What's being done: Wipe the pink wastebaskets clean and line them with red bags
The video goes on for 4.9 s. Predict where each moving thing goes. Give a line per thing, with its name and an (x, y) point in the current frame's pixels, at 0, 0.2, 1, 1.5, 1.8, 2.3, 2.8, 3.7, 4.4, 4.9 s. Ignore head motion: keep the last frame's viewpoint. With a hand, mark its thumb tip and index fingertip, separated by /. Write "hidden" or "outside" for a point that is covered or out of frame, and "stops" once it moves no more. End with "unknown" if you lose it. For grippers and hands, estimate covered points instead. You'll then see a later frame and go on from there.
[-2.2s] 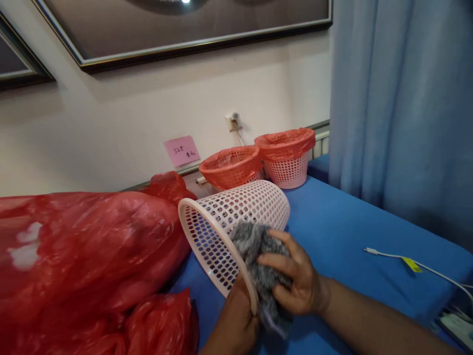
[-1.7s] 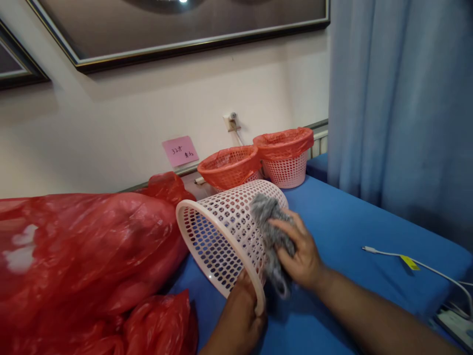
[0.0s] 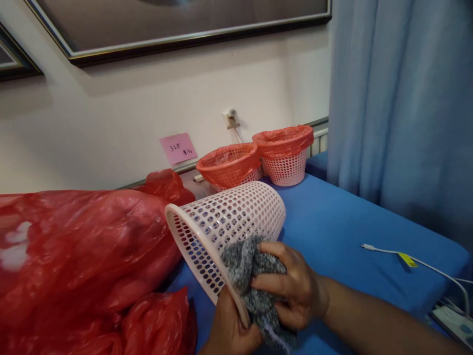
pink perforated wastebasket: (225, 232) (227, 232) (232, 231) (233, 229) (234, 228) (237, 228) (225, 235) (226, 239) (224, 235) (236, 231)
gray knitted cleaning cloth: (256, 279) (257, 276) (274, 239) (265, 279) (285, 221) (268, 269) (272, 244) (271, 247) (272, 238) (283, 222)
right hand: (276, 299)/(251, 284) (276, 287)/(258, 268) (282, 247)/(272, 223) (280, 291)/(259, 267) (288, 224)/(282, 207) (284, 280)/(264, 256) (280, 248)/(266, 229) (279, 253)/(266, 230) (278, 243)/(270, 222) (287, 228)/(282, 209)

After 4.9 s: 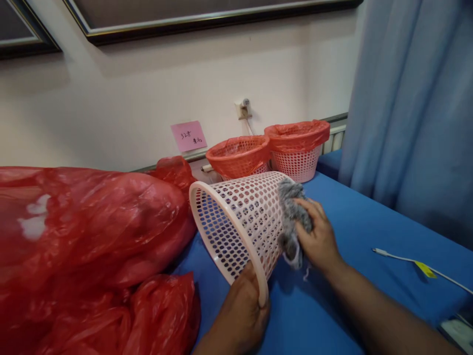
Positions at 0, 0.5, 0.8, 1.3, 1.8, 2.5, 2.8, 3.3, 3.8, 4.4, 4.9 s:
pink perforated wastebasket: (242, 222) (242, 221) (239, 225) (238, 224) (224, 228) (229, 230) (238, 224) (231, 226) (231, 224) (226, 224) (227, 222)
gray knitted cleaning cloth: (292, 217) (275, 261) (299, 208) (273, 261) (271, 252) (289, 219) (271, 276) (281, 230) (281, 229) (264, 260) (270, 241)
left hand: (267, 297)/(283, 254) (273, 304)/(290, 264) (265, 306)/(284, 259) (278, 306)/(296, 272) (274, 309)/(264, 250) (278, 307)/(275, 258) (282, 309)/(293, 267) (277, 311)/(286, 261) (280, 295)/(277, 252) (267, 296)/(278, 259) (267, 298)/(259, 256)
right hand: (296, 223)/(292, 204) (286, 275)/(271, 253) (298, 209)/(298, 195) (289, 271)/(274, 249) (282, 256)/(267, 234) (291, 221)/(287, 204) (285, 291)/(267, 270) (289, 237)/(280, 216) (287, 233)/(280, 213) (276, 283)/(259, 264) (281, 250)/(269, 229)

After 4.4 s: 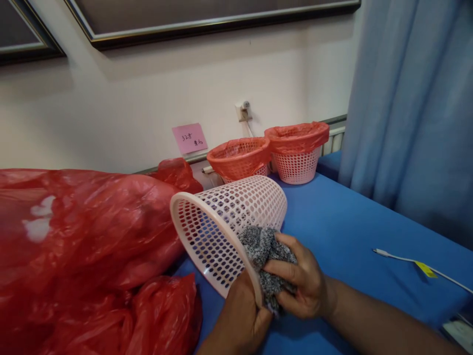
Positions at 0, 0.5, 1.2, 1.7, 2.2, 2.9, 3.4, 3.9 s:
pink perforated wastebasket: (228, 225) (229, 223) (231, 225) (237, 223) (234, 224) (241, 222) (232, 225) (235, 222)
gray knitted cleaning cloth: (266, 260) (271, 242) (277, 234) (296, 213) (294, 215) (299, 208) (262, 256) (275, 226)
left hand: (269, 297)/(279, 260) (269, 299)/(261, 257) (257, 286)/(263, 256) (267, 301)/(282, 260) (276, 304)/(280, 265) (262, 297)/(263, 260) (237, 267)/(236, 247) (243, 274)/(249, 256)
right hand: (278, 283)/(261, 264) (282, 250)/(270, 229) (283, 243)/(275, 220) (296, 217)/(291, 200) (294, 218)/(288, 202) (300, 211)/(296, 196) (270, 276)/(255, 252) (277, 224)/(276, 199)

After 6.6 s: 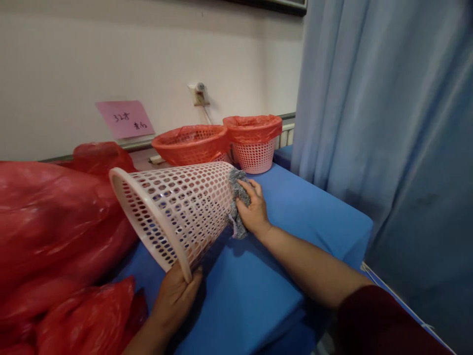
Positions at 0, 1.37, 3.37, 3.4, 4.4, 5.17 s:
pink perforated wastebasket: (177, 208) (177, 217) (187, 212) (188, 212) hidden (191, 212)
gray knitted cleaning cloth: (239, 198) (202, 244) (246, 198) (247, 196) (210, 259) (226, 221)
left hand: (205, 263)/(210, 247) (179, 234)/(189, 221) (215, 261)/(227, 242) (217, 265)/(226, 243) unknown
right hand: (237, 200)/(233, 183) (210, 257)/(192, 242) (244, 195)/(242, 181) (244, 196)/(241, 181) (221, 262)/(201, 243) (230, 225)/(222, 203)

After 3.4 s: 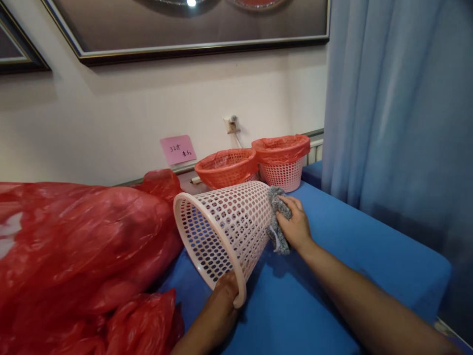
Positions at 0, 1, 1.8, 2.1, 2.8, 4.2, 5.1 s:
gray knitted cleaning cloth: (279, 216) (247, 282) (260, 242) (280, 223) (268, 233) (281, 220) (246, 274)
right hand: (276, 216)/(272, 201) (257, 285)/(240, 264) (263, 247)/(256, 224) (278, 208)/(284, 199) (271, 234)/(261, 212) (280, 215)/(277, 200) (259, 296)/(236, 275)

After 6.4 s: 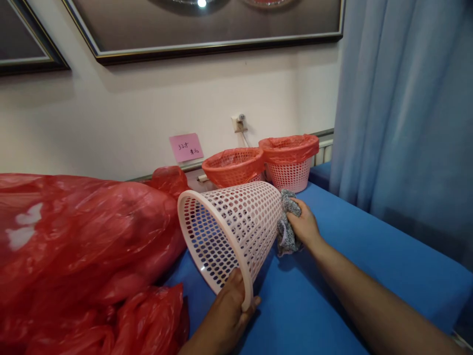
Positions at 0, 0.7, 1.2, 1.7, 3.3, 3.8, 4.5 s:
pink perforated wastebasket: (231, 230) (236, 231) (231, 231) (232, 226) (233, 226) (233, 239) (229, 236)
gray knitted cleaning cloth: (288, 220) (279, 230) (272, 234) (259, 261) (258, 268) (279, 227) (285, 222)
left hand: (256, 298)/(257, 262) (261, 323)/(264, 269) (239, 294)/(243, 261) (252, 300)/(263, 264) (259, 304)/(263, 265) (251, 315)/(248, 270) (252, 309)/(262, 267)
right hand: (288, 212)/(286, 198) (282, 231)/(273, 211) (278, 235)/(268, 216) (270, 276)/(253, 253) (267, 293)/(247, 269) (281, 231)/(274, 210) (286, 219)/(279, 201)

